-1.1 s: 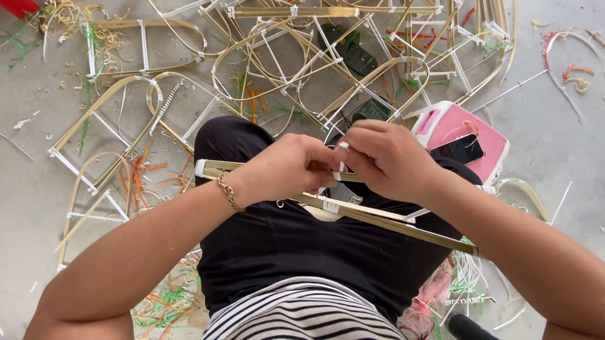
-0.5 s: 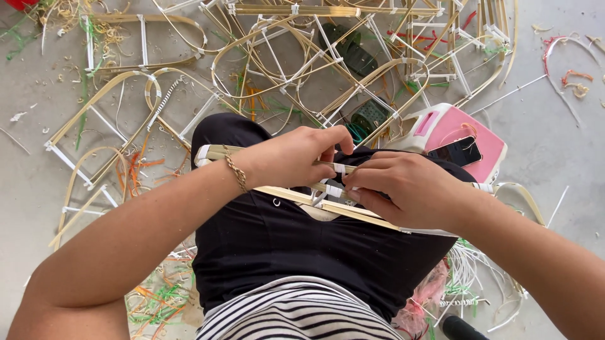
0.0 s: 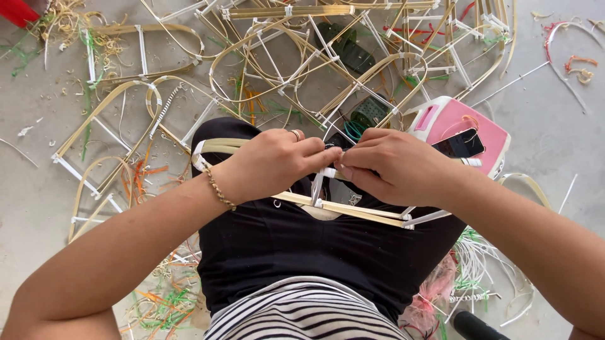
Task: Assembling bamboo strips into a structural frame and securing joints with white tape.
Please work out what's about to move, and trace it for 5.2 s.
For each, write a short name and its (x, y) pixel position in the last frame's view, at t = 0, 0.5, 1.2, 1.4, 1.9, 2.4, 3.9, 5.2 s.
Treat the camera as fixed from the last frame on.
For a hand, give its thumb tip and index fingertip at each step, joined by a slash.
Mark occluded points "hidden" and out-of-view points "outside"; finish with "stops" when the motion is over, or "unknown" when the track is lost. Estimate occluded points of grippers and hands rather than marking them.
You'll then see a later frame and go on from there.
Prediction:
U-shaped bamboo frame with white crossbars: (321, 189) (324, 157) (304, 188) (279, 178) (317, 176) (360, 148) (375, 145) (362, 191)
white tape strip: (333, 170) (272, 101) (332, 190) (352, 193) (387, 183) (383, 174) (393, 155) (389, 192)
left hand: (309, 166)/(336, 148) (280, 123)/(290, 108) (305, 184)/(318, 175) (311, 194)/(326, 188) (210, 171)/(220, 169) (359, 179)/(373, 165) (390, 161)/(395, 154) (376, 182)/(371, 176)
right hand: (346, 176)/(345, 172) (537, 151)/(532, 148) (324, 186)/(326, 179) (339, 190)/(338, 186) (375, 184)/(366, 178) (389, 177)/(380, 166) (405, 148)/(406, 140) (414, 188)/(391, 183)

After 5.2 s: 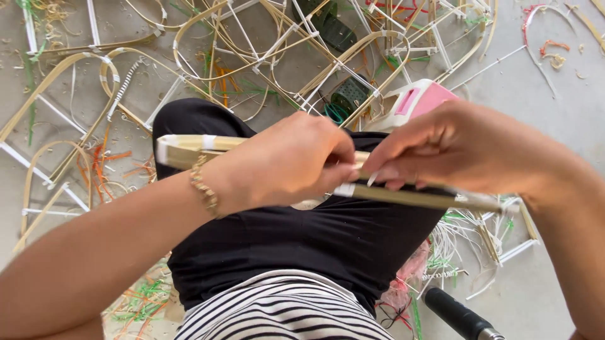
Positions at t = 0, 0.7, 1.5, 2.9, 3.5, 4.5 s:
U-shaped bamboo frame with white crossbars: (340, 177) (312, 200) (308, 199) (313, 194) (315, 198) (317, 192)
white tape strip: (369, 177) (314, 188) (315, 197) (319, 193) (316, 184) (318, 172)
left hand: (354, 167)/(349, 160) (298, 198)/(308, 190) (307, 192)/(306, 189) (316, 186)/(307, 186) (313, 196)/(303, 187) (317, 183)/(304, 172)
right hand: (395, 171)/(371, 167) (329, 185)/(327, 186) (319, 189)/(327, 190) (327, 165)/(318, 164) (336, 180)/(326, 175) (329, 170)/(323, 167)

